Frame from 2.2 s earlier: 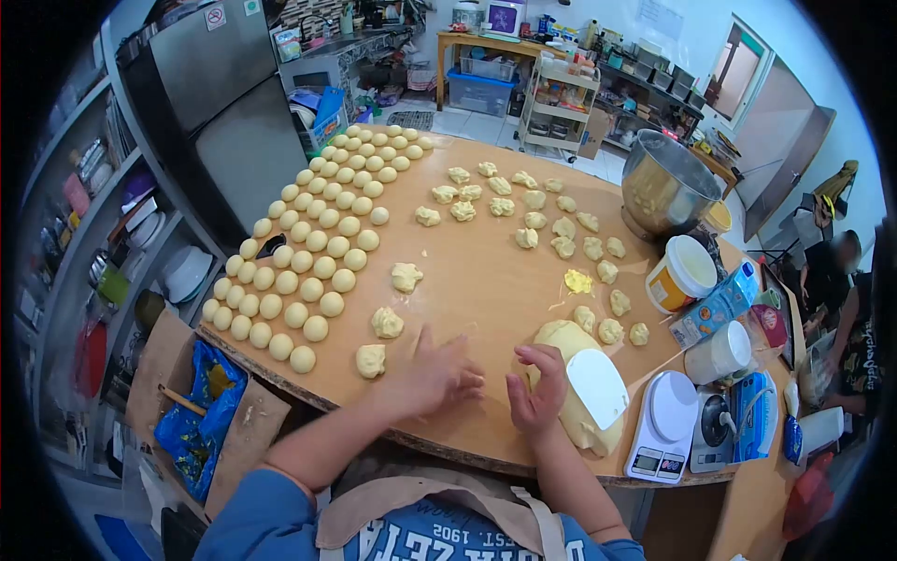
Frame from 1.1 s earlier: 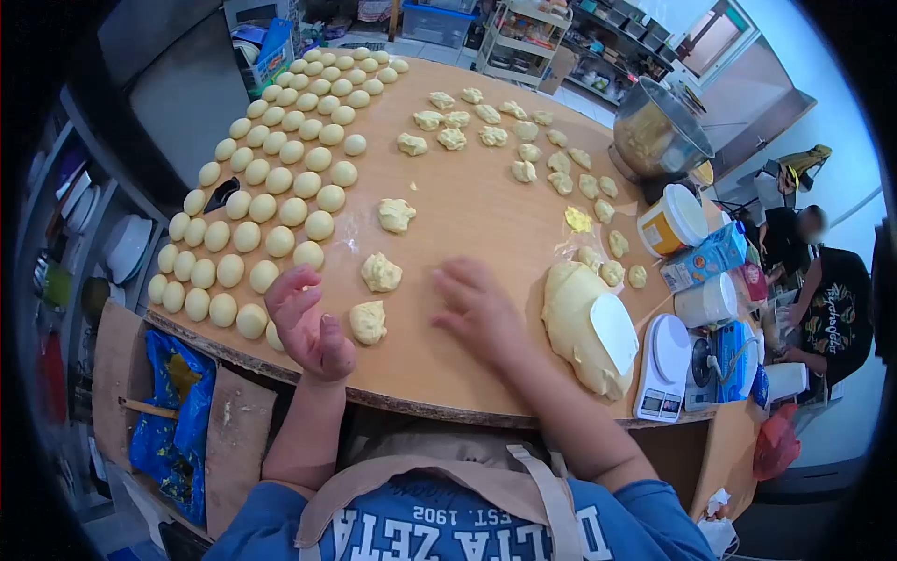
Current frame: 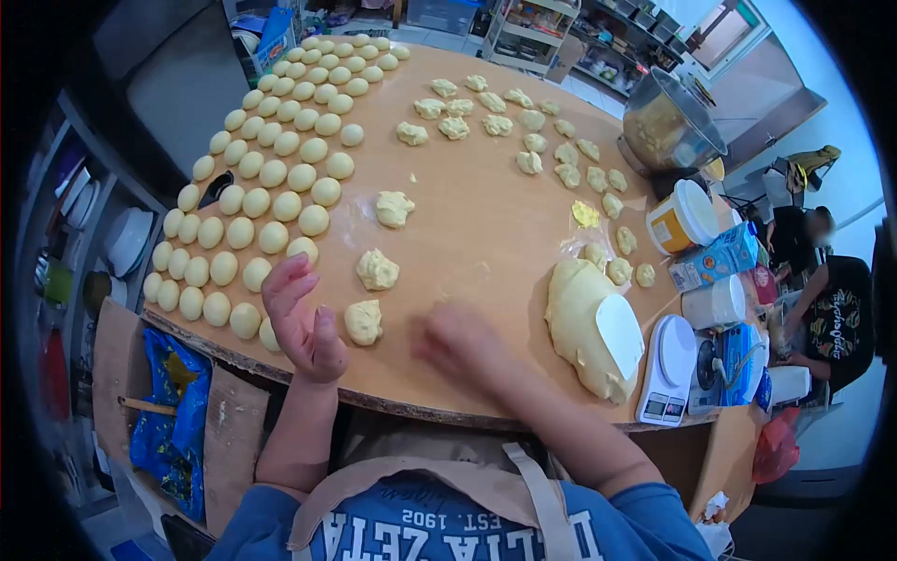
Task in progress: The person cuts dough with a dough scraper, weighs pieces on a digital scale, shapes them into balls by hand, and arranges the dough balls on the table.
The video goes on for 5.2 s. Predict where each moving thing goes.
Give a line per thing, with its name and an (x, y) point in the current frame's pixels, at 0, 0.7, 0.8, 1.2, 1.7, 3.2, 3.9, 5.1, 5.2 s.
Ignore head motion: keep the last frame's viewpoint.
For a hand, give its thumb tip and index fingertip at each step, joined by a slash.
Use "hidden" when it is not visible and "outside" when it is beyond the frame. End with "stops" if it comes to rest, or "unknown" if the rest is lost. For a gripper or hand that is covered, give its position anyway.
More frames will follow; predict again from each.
left hand: (324, 310)/(306, 272) (326, 311)/(312, 271) (325, 309)/(312, 275) (328, 312)/(315, 273) (335, 314)/(324, 274) (336, 302)/(326, 268) stops
right hand: (421, 349)/(425, 338) (424, 350)/(426, 325) (454, 410)/(444, 382) (468, 398)/(472, 375) (445, 326)/(455, 310) (592, 222)/(591, 208) (533, 261)/(543, 281) (433, 365)/(444, 360) (468, 361)/(478, 352)

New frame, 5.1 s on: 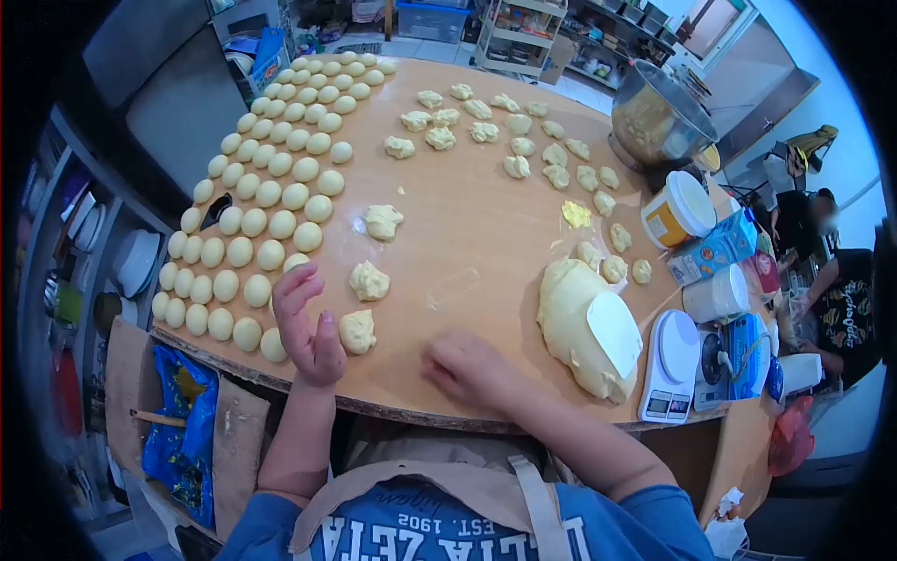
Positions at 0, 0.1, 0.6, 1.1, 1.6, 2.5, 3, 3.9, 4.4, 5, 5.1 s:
right hand: (424, 371)/(435, 365) (459, 366)/(469, 357) (432, 334)/(441, 324) (452, 362)/(462, 350) (436, 343)/(451, 327) (460, 354)/(477, 337) (442, 371)/(456, 352) (474, 358)/(489, 330) (451, 375)/(463, 346) (467, 355)/(476, 318) (456, 375)/(466, 332)

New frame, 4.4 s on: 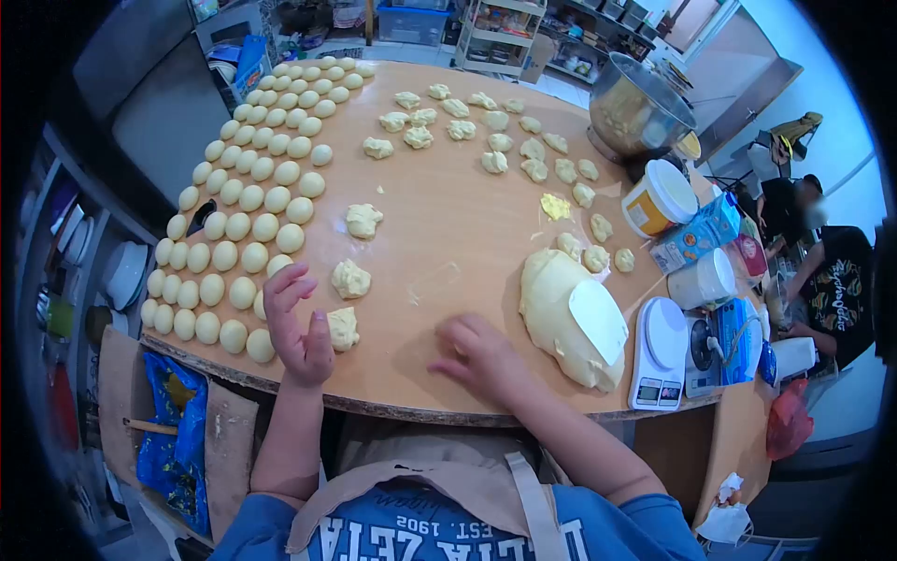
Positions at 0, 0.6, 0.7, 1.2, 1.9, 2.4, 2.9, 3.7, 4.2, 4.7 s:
small dough ball: (473, 333) (468, 332) (462, 346) (513, 390) (525, 399) (534, 395) (515, 375) (513, 385) (505, 382) (504, 385)
left hand: (319, 312)/(307, 281) (326, 312)/(315, 281) (326, 315)/(315, 286) (476, 385)/(499, 359) (516, 407)/(515, 350) (506, 383)/(555, 341) (472, 341)/(537, 318) (490, 388)/(529, 329) (482, 368)/(536, 339) (490, 381)/(524, 339)
right hand: (435, 369)/(445, 339) (449, 348)/(457, 311) (439, 369)/(448, 325) (503, 412)/(535, 375) (549, 421)/(547, 407) (559, 411)/(565, 397) (545, 398)/(537, 382) (539, 405)/(533, 390) (535, 400)/(525, 380) (530, 399)/(527, 391)

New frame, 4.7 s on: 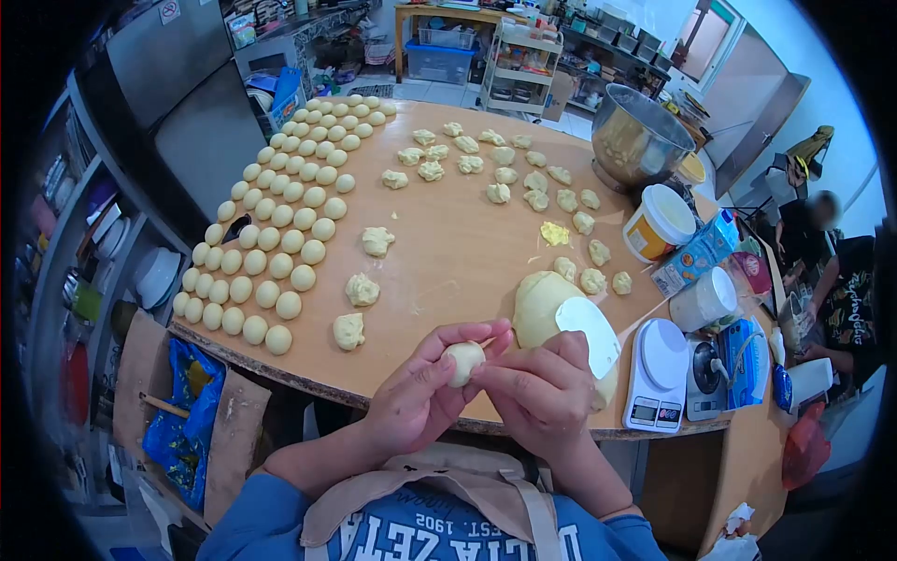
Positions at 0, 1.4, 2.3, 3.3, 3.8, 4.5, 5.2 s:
small dough ball: (464, 363) (462, 358) (443, 314) hidden hidden (349, 165) (349, 165)
small dough piece: (394, 178) (394, 178) (394, 178) (394, 178) (417, 152) hidden hidden
left hand: (448, 354)/(486, 326) (451, 375)/(466, 323) (427, 310)/(453, 285) (398, 167)/(388, 152) (403, 155)/(410, 141) (296, 312)/(265, 275) (297, 311)/(272, 276)
right hand: (492, 383)/(483, 369) (488, 375)/(485, 361) (551, 285)/(559, 267) (421, 344)/(435, 300) (459, 322)/(487, 287) (430, 402)/(414, 366) (392, 403)/(389, 374)

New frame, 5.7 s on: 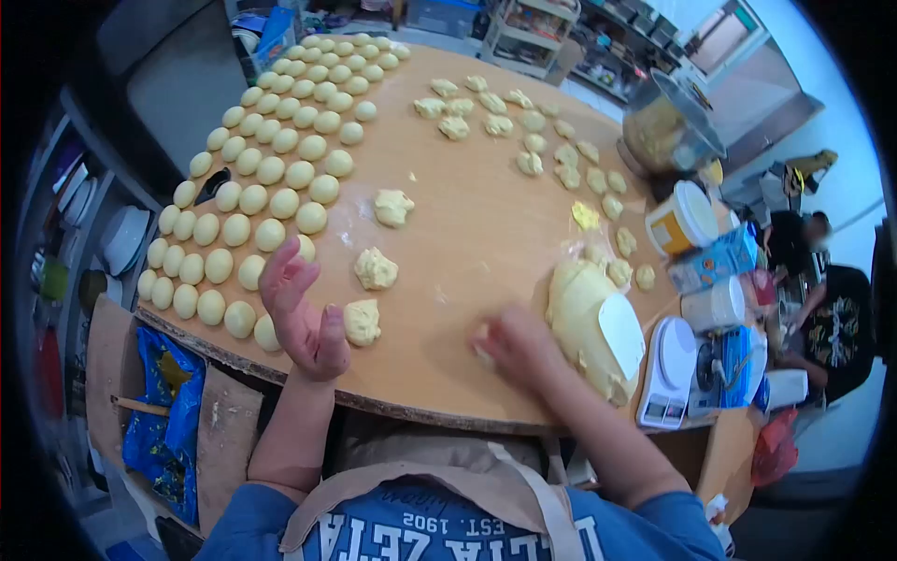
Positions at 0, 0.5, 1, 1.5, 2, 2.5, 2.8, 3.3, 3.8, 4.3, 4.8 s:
left hand: (326, 310)/(304, 262) (317, 305)/(297, 257) (324, 306)/(307, 258) (327, 309)/(311, 257) (325, 304)/(310, 254) (333, 302)/(323, 256) (326, 304)/(313, 252) (334, 308)/(321, 258) (332, 301)/(321, 256) (337, 301)/(330, 257) (340, 301)/(331, 255)
right hand: (465, 352)/(468, 336) (416, 354)/(412, 338) (465, 363)/(463, 343) (431, 330)/(434, 319) (455, 371)/(459, 354) (495, 296)/(493, 275) (477, 408)/(461, 386) (472, 360)/(474, 336) (433, 358)/(449, 348) (462, 358)/(476, 346) (436, 357)/(452, 343)

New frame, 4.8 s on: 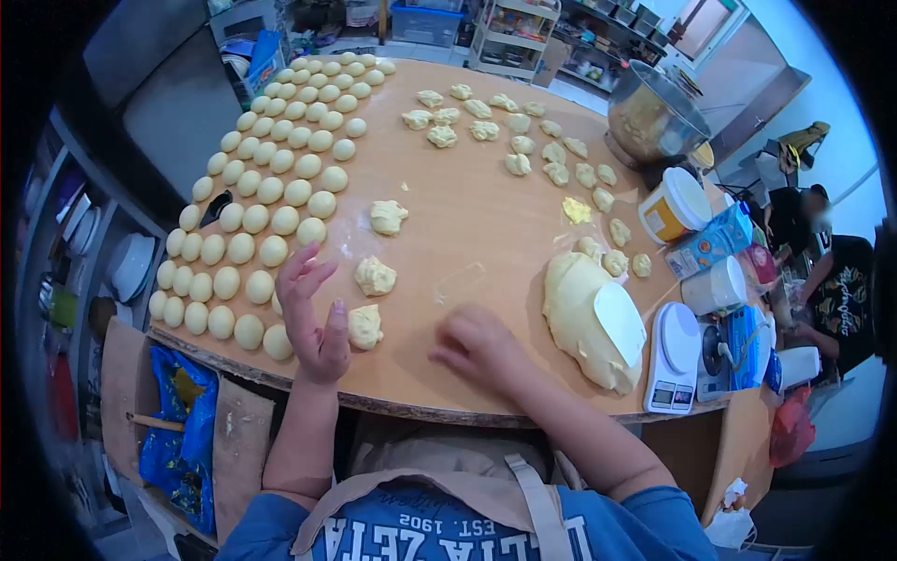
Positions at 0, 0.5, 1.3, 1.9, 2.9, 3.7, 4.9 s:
small dough piece: hidden (495, 345) (484, 332) (505, 351) hidden (538, 416) (565, 407)
left hand: (340, 305)/(329, 263) (344, 304)/(333, 262) (350, 306)/(340, 266) (347, 301)/(332, 260) (345, 305)/(332, 267) (491, 403)/(523, 376) (528, 407)/(534, 362)
right hand: (437, 356)/(451, 341) (467, 352)/(481, 335) (457, 347)/(474, 318) (481, 371)/(494, 338) (462, 393)/(471, 343) (552, 453)/(571, 442) (580, 418)/(581, 406)

